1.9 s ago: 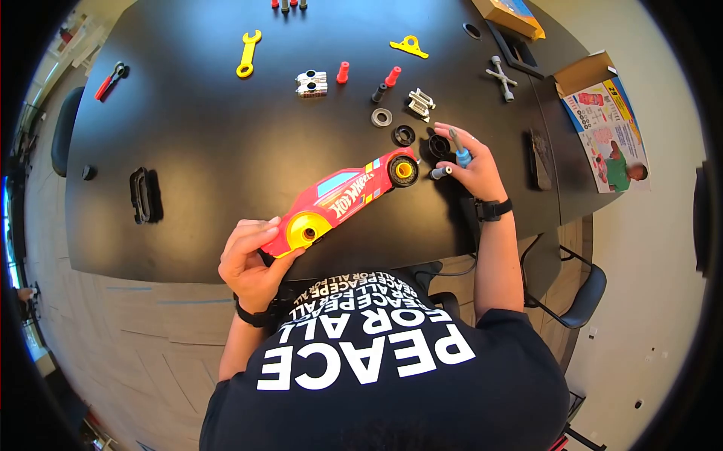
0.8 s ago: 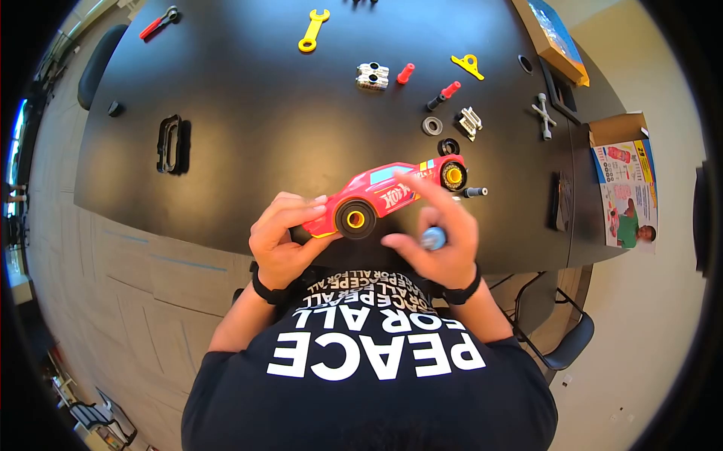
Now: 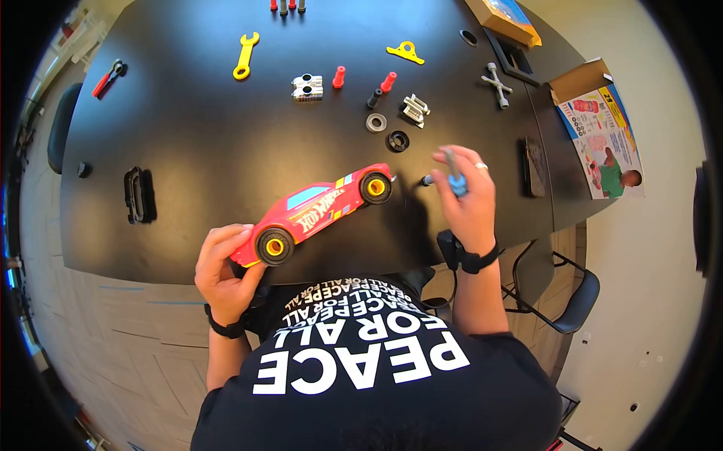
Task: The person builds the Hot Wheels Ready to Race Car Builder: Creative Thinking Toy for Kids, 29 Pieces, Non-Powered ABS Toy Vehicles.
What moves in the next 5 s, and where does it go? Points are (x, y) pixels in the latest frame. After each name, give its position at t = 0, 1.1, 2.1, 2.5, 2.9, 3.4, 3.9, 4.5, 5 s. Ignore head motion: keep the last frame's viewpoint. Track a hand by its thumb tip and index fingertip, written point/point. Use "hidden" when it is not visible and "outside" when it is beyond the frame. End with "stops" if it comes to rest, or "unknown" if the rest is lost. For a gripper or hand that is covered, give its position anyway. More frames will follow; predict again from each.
red Hot Wheels toy car: (316, 212) (303, 221) (311, 226) (316, 225) (314, 223) (278, 219) (279, 222) (296, 221) (315, 214)
blue-handled toy screwdriver: (455, 179) (445, 182) (348, 259) (349, 252) (340, 261) (381, 147) (404, 147) (346, 214) (340, 268)
black toy tire: (275, 246) (270, 261) (303, 272) (309, 270) (304, 262) (253, 257) (260, 261) (286, 257) (305, 256)
black wheel rim: (396, 141) (396, 185) (305, 272) (312, 270) (301, 263) (252, 257) (260, 261) (287, 257) (308, 260)
black toy screw: (374, 99) (374, 99) (374, 99) (374, 99) (374, 99) (374, 99) (377, 125) (293, 255) (314, 258)
left hand: (269, 255)/(247, 230) (262, 259)/(245, 240) (306, 279)/(284, 255) (307, 274)/(289, 256) (304, 267)/(279, 249) (267, 267)/(229, 242) (265, 264)/(234, 246) (289, 264)/(260, 240) (293, 268)/(290, 245)
right hand: (439, 169)/(445, 153) (403, 180)/(408, 162) (315, 266)/(314, 255) (319, 262)/(328, 251) (306, 277)/(304, 249) (362, 144)/(364, 112) (361, 144)/(362, 124) (334, 249)/(320, 203) (361, 288)/(344, 272)

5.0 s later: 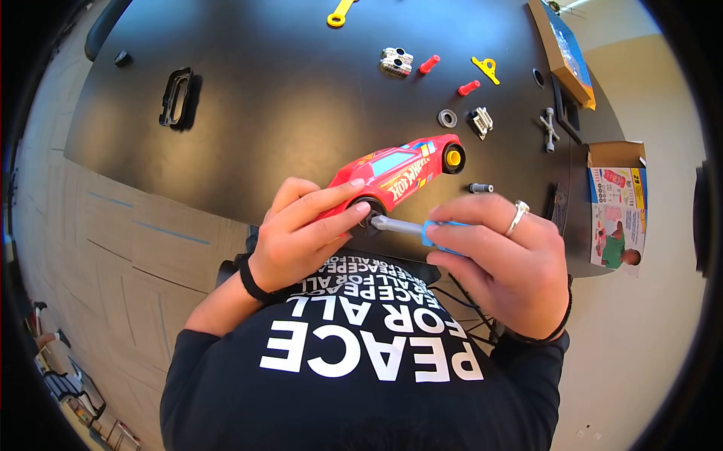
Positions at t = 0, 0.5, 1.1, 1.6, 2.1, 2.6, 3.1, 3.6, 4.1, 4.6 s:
red Hot Wheels toy car: (393, 177) (394, 180) (394, 178) (397, 178) (396, 178) (381, 176) (367, 165) (331, 173) (326, 176) (344, 182)
blue-handled toy screwdriver: (429, 233) (415, 242) (417, 247) (415, 232) (421, 239) (508, 203) (485, 210) (446, 126) (488, 189) (468, 186)
black toy tire: (367, 215) (378, 222) (375, 221) (376, 219) (373, 218) (350, 213) (319, 191) (274, 192) hidden hidden
black wheel rim: (369, 220) (381, 226) (379, 225) (378, 223) (376, 223) (350, 216) (318, 193) (273, 194) hidden hidden
gray wheel rim: (447, 118) (447, 118) (447, 118) (447, 118) (447, 118) (447, 118) (447, 118) (436, 128) (453, 177) (427, 179)
black toy screw: (372, 221) hidden hidden hidden hidden (350, 217) (318, 194) (272, 195) hidden hidden
left hand: (342, 224)/(364, 198) (350, 232)/(380, 210) (348, 231)/(376, 208) (352, 231)/(376, 208) (347, 230)/(374, 207) (332, 218)/(349, 192) (307, 197)/(318, 170) (272, 201)/(278, 171) (285, 208)/(304, 158) (348, 220)/(349, 159)
right hand: (438, 259)/(440, 237) (411, 271)/(448, 237) (403, 277)/(446, 237) (433, 257)/(432, 202) (428, 264)/(432, 238) (493, 209)/(505, 196) (464, 196)/(476, 165) (427, 131)/(436, 111) (450, 191)/(455, 157) (426, 197)/(432, 156)

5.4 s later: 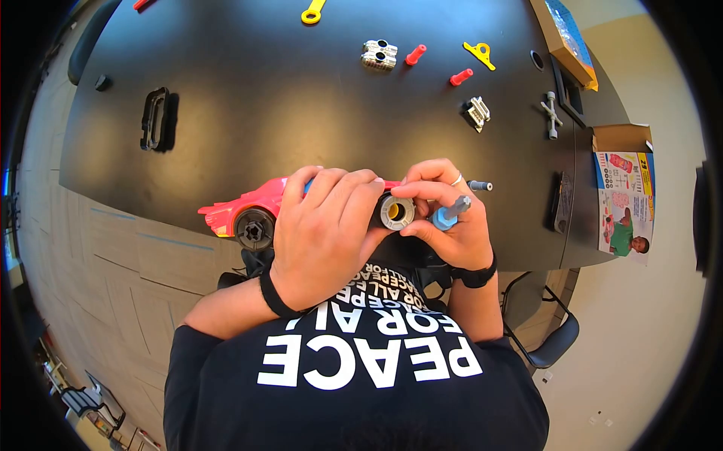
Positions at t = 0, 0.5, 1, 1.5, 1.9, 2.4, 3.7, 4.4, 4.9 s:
red Hot Wheels toy car: (285, 203) (282, 206) (285, 207) (283, 202) (287, 193) (344, 202) (346, 205) (280, 199) (279, 196)
blue-handled toy screwdriver: (447, 215) (432, 233) (425, 236) (449, 222) (471, 218) (483, 163) hidden (422, 209) (457, 219)
black toy tire: (254, 228) (255, 232) (256, 236) (253, 228) (255, 221) (268, 221) (266, 223) (255, 220) (253, 219)
gray toy screw: (480, 185) (480, 185) (480, 185) (480, 185) (482, 186) (474, 132) hidden (391, 198) (390, 203)
left hand: (376, 222)/(381, 183) (378, 222)/(380, 186) (378, 228)/(381, 191) (377, 217)/(379, 180) (377, 214)/(379, 176) (376, 208)/(382, 174) (379, 206)/(384, 175) (376, 211)/(377, 174) (378, 212)/(380, 178)
right hand: (399, 228)/(396, 190) (392, 233)/(395, 199) (394, 233)/(404, 210) (415, 223)/(425, 200) (460, 215)/(474, 182) (454, 172)/(451, 141) (570, 43)/(559, 43) (384, 217)/(410, 195) (454, 239)/(454, 189)

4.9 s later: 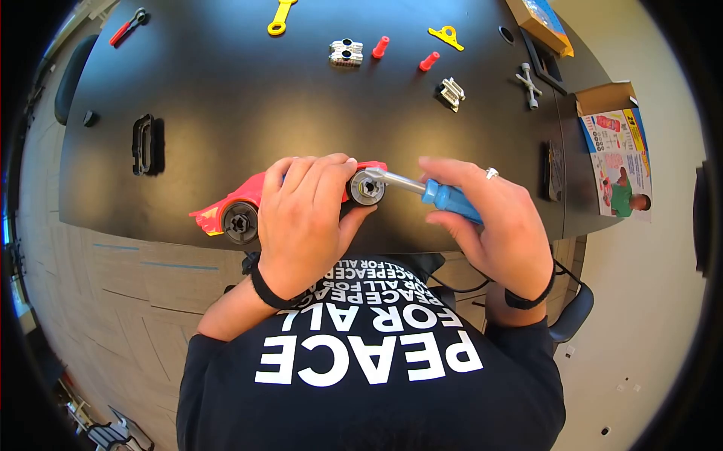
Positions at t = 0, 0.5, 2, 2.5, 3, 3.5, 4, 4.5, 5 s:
red Hot Wheels toy car: (262, 196) (262, 197) (280, 193) (280, 192) (280, 190) (287, 191) (316, 178) (329, 183) (339, 180)
blue-handled toy screwdriver: (434, 193) (393, 200) (415, 210) (410, 190) (417, 193) (462, 174) (462, 166) (471, 166) (497, 176)
black toy tire: (241, 221) (241, 222) (248, 218) (247, 219) (248, 215) (243, 212) (269, 204) (288, 220) hidden
black wheel rim: (239, 223) (240, 223) (247, 220) (247, 221) (246, 218) (243, 213) (270, 207) hidden hidden
gray wheel rim: (367, 187) (366, 186) hidden hidden hidden (365, 190) (383, 215) (387, 220) (391, 224)
black toy screw: (238, 223) (239, 224) (244, 221) (244, 222) (244, 219) (240, 214) (268, 209) hidden hidden
left hand: (359, 200)/(353, 165) (358, 196)/(351, 161) (372, 202)/(385, 186) (366, 196)/(385, 174) (376, 202)/(392, 177) (350, 192)/(380, 152) (380, 195)/(406, 172) (388, 217)/(412, 193) (335, 222)/(343, 182)
right hand: (435, 214)/(424, 163) (408, 225)/(411, 193) (372, 232)/(368, 182) (378, 220)/(382, 143) (387, 206)/(395, 161) (470, 176)/(474, 169) (478, 169)/(460, 158) (482, 172)/(466, 155) (476, 170)/(473, 176)

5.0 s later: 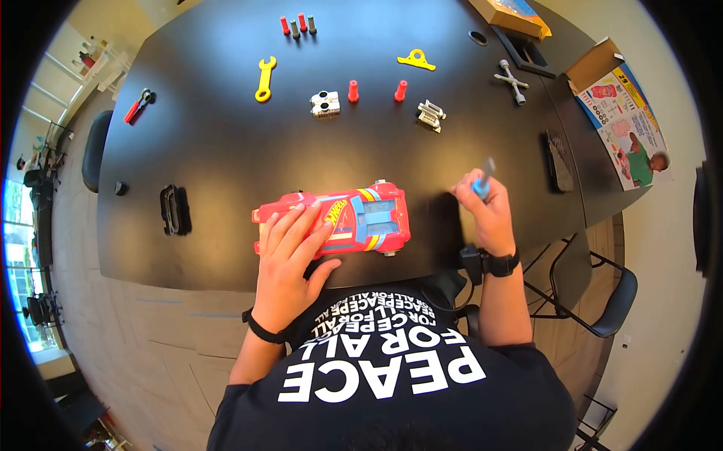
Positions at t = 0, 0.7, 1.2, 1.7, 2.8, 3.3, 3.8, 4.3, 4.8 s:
red Hot Wheels toy car: (332, 221) (338, 212) (348, 205) (350, 199) (381, 185) stops
blue-handled toy screwdriver: (482, 185) (442, 132) (414, 205) (435, 191) (474, 156) stops
gray wheel rim: (390, 253) (395, 245) (407, 236) (408, 230) (436, 208) stops
chrome engine piece with ribbed pipes: (430, 115) (420, 136) (394, 196) (396, 194) (422, 173) stops
chrome engine piece with two holes: (325, 104) (325, 104) (325, 104) (325, 104) (325, 103) (310, 140) (307, 178) (337, 191) (346, 187)
left hand: (332, 258)/(329, 222) (334, 240)/(336, 212) (345, 230)/(349, 203) (348, 225)/(350, 197) (325, 113)/(330, 86) (314, 154)/(318, 113) (326, 181)/(316, 147) (332, 207)/(360, 173) (339, 206)/(352, 169)
right hand: (459, 184)/(460, 191) (426, 137)/(427, 131) (412, 202)/(400, 191) (406, 196)/(402, 176) (464, 145)/(456, 141) stops

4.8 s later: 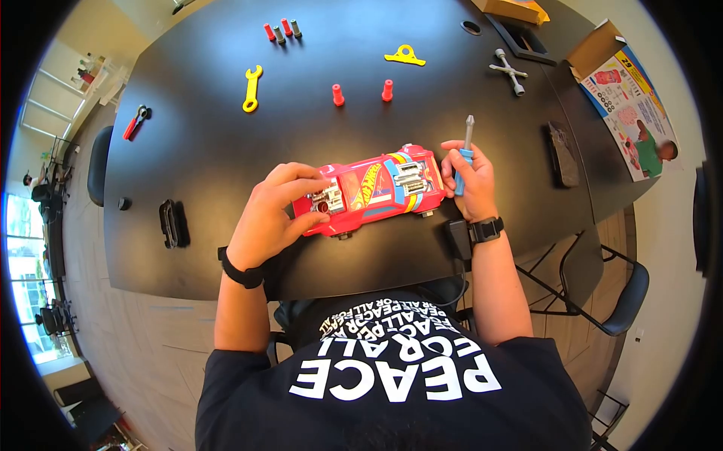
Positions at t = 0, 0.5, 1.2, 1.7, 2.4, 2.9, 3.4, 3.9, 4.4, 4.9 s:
red Hot Wheels toy car: (368, 192) (366, 190) (362, 193) (341, 202) (356, 198) (362, 195) (357, 197) (358, 200) (354, 208) (340, 213)
blue-handled toy screwdriver: (465, 156) (472, 162) (393, 106) (340, 183) (333, 188) (347, 113) (336, 139) (351, 169) (352, 202) (313, 193)
red toy screw: (387, 90) (387, 90) (391, 83) (298, 180) (314, 196) (324, 206) (325, 209) (330, 207) hidden hidden
red toy screw: (338, 95) (338, 95) (338, 95) (338, 95) (338, 95) (338, 91) (327, 150) (341, 186) hidden hidden
left hand: (323, 217)/(332, 179) (328, 220)/(325, 172) (327, 217)/(324, 177) (330, 219)/(326, 179) (324, 209)/(317, 167) (323, 216)/(314, 170) (321, 216)/(314, 175) (325, 220)/(313, 167) (337, 213)/(333, 198) (325, 202)/(320, 180)
right hand: (452, 147)/(444, 142) (462, 150)/(451, 159) (391, 115)/(381, 83) (314, 202)/(316, 205) (309, 204)/(323, 214) (338, 126)/(328, 99) (311, 158)/(312, 155) (328, 182)/(328, 159) (342, 214)/(343, 186) (317, 205)/(295, 167)

